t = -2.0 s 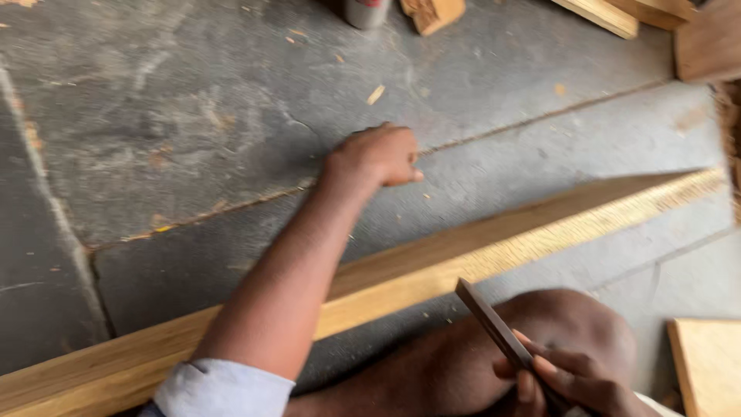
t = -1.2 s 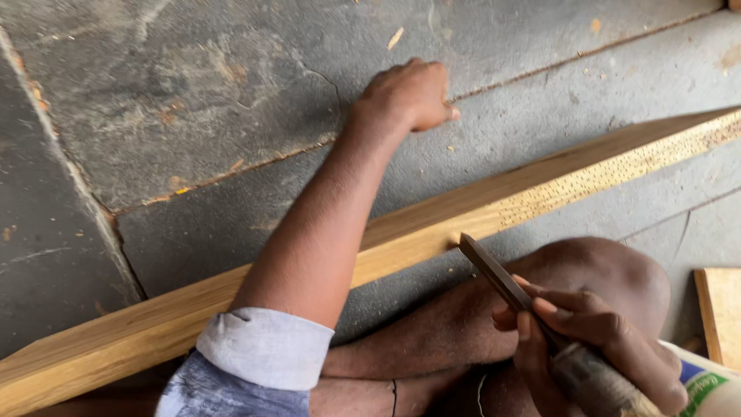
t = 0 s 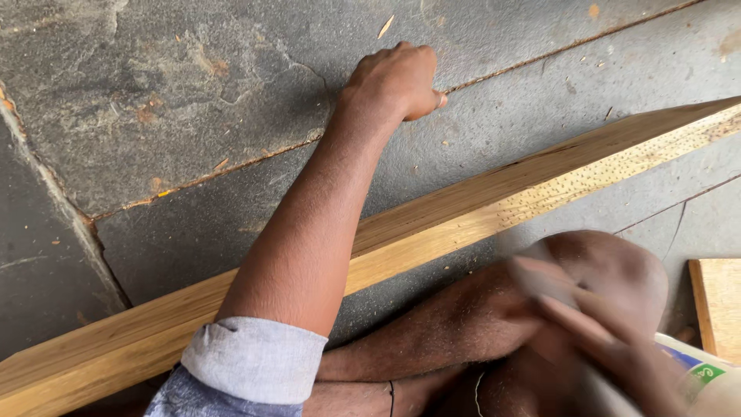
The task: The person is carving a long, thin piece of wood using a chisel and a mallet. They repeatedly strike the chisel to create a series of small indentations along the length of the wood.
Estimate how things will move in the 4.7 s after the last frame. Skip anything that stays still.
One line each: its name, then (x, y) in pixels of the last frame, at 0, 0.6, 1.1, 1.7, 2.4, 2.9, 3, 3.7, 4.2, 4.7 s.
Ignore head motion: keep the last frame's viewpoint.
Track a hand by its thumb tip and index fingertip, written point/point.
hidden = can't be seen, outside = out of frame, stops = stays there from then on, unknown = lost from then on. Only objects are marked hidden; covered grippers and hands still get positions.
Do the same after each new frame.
left hand: (443, 101)/(418, 82) (441, 102)/(415, 83) (438, 100)/(413, 84) (435, 103)/(410, 91) (433, 103)/(407, 96) (434, 105)/(408, 100) (435, 106)/(408, 99) (433, 103)/(408, 93) (434, 102)/(409, 94) (424, 101)/(399, 97)

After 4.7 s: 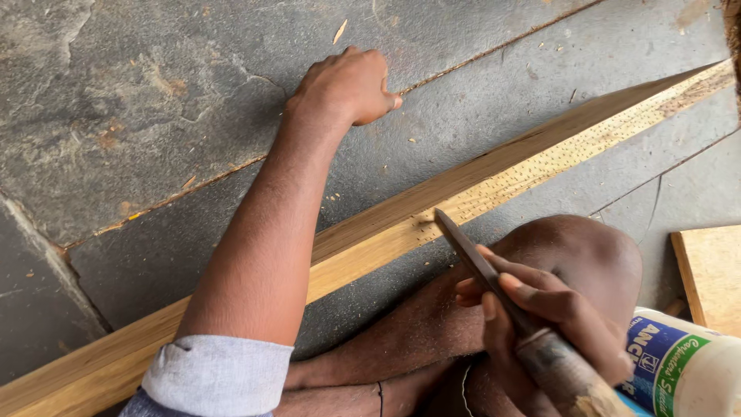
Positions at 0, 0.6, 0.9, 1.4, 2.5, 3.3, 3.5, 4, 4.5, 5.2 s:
wooden-handled chisel: hidden hidden hidden hidden hidden hidden hidden hidden (570, 346) (538, 345)

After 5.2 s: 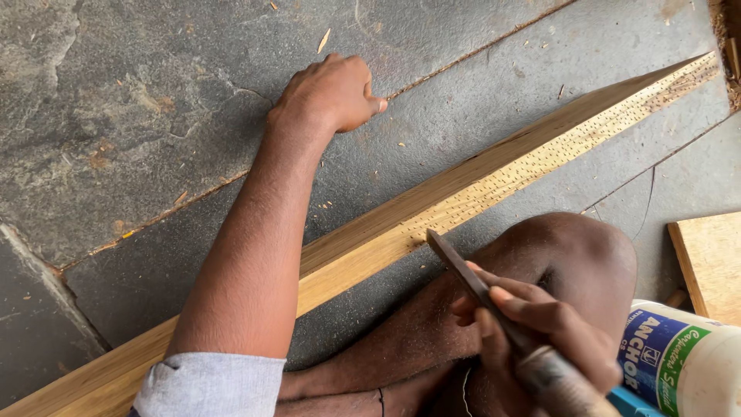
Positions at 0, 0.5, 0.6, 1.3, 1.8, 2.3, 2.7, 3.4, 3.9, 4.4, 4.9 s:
long wooden plank: (342, 263) (342, 263) (342, 263) (342, 263) (342, 263) (342, 263) (342, 263) (342, 263) (347, 300) (338, 282) (366, 242)
wooden-handled chisel: (524, 345) (545, 335) (596, 323) (548, 324) (593, 331) (607, 322) (611, 315) (617, 300) (555, 351) (595, 336) (580, 298)
left hand: (383, 105)/(362, 104) (381, 107)/(360, 108) (381, 107)/(360, 110) (379, 108)/(358, 114) (380, 109)/(358, 113) (381, 108)/(358, 108) (381, 108)/(358, 107) (429, 270)/(416, 214) (404, 282)/(387, 244) (468, 227)/(442, 207) (457, 175)/(441, 170)
right hand: (491, 300)/(501, 286) (519, 300)/(535, 284) (566, 301)/(581, 284) (511, 297)/(525, 278) (510, 293)/(523, 272) (514, 293)/(523, 269) (522, 287)/(529, 265) (598, 274)/(610, 258) (532, 316)/(555, 300) (578, 301)/(589, 286) (555, 268)/(564, 254)

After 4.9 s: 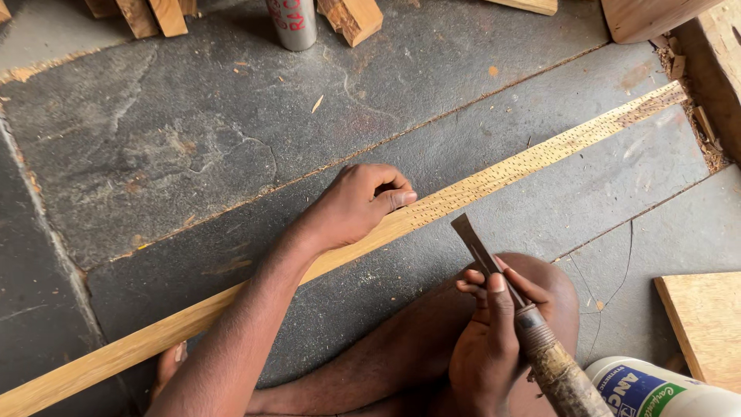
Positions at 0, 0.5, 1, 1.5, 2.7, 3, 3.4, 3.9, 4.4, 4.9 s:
long wooden plank: (342, 253) (355, 234) (352, 225) (295, 236) stops
wooden-handled chisel: (526, 310) (505, 312) (515, 315) (538, 319) (458, 295) (473, 293) (464, 303) (476, 298) (507, 297) (530, 277)
left hand: (415, 199)/(407, 198) (416, 206)/(411, 204) (415, 210)/(413, 204) (414, 196)/(408, 200) (363, 73)/(368, 69) (324, 60)/(334, 61) (318, 61)/(327, 59) (315, 62)/(323, 61) stops
right hand: (502, 281)/(513, 271) (478, 283)/(498, 272) (499, 290)/(508, 279) (540, 308)/(534, 294) (429, 262)/(434, 260) (444, 271)/(455, 268) (437, 266)/(445, 271) (452, 263)/(455, 263) (467, 259)/(469, 255) (451, 274)/(451, 258)

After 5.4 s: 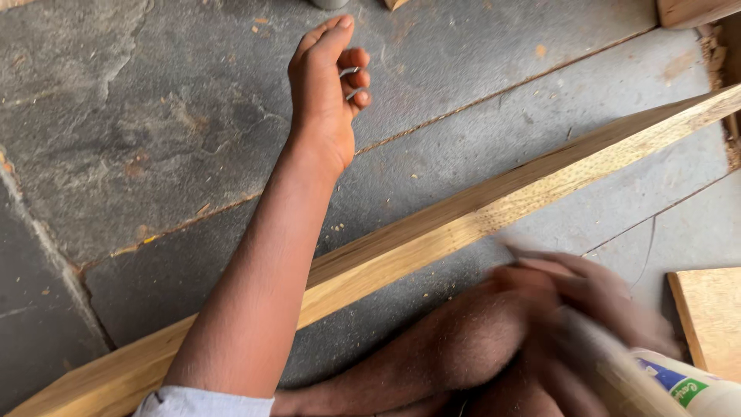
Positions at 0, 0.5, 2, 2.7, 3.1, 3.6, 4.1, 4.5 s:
wooden-handled chisel: (573, 324) (555, 317) (652, 339) (617, 338) (630, 336) (636, 331) (569, 311) (595, 318)
right hand: (516, 280)/(530, 282) (501, 278)/(513, 277) (554, 277)/(568, 283) (548, 304)/(563, 290) (525, 285)/(534, 292) (522, 277)/(530, 279) (520, 265)/(526, 261) (528, 259)/(538, 262)

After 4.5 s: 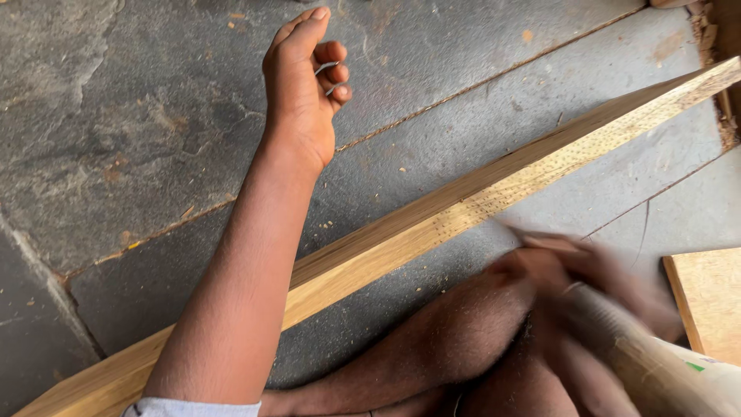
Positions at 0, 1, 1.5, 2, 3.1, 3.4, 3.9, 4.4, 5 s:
wooden-handled chisel: (585, 307) (603, 310) (640, 322) (568, 312) (632, 325) (659, 322) (609, 325) (593, 303) (660, 332)
right hand: (517, 250)/(527, 252) (565, 266)/(574, 253) (522, 277)/(527, 261) (523, 274)/(529, 257) (553, 268)/(555, 250) (570, 271)/(567, 254) (558, 285)/(552, 261) (551, 262)/(549, 252) (559, 271)/(571, 273)

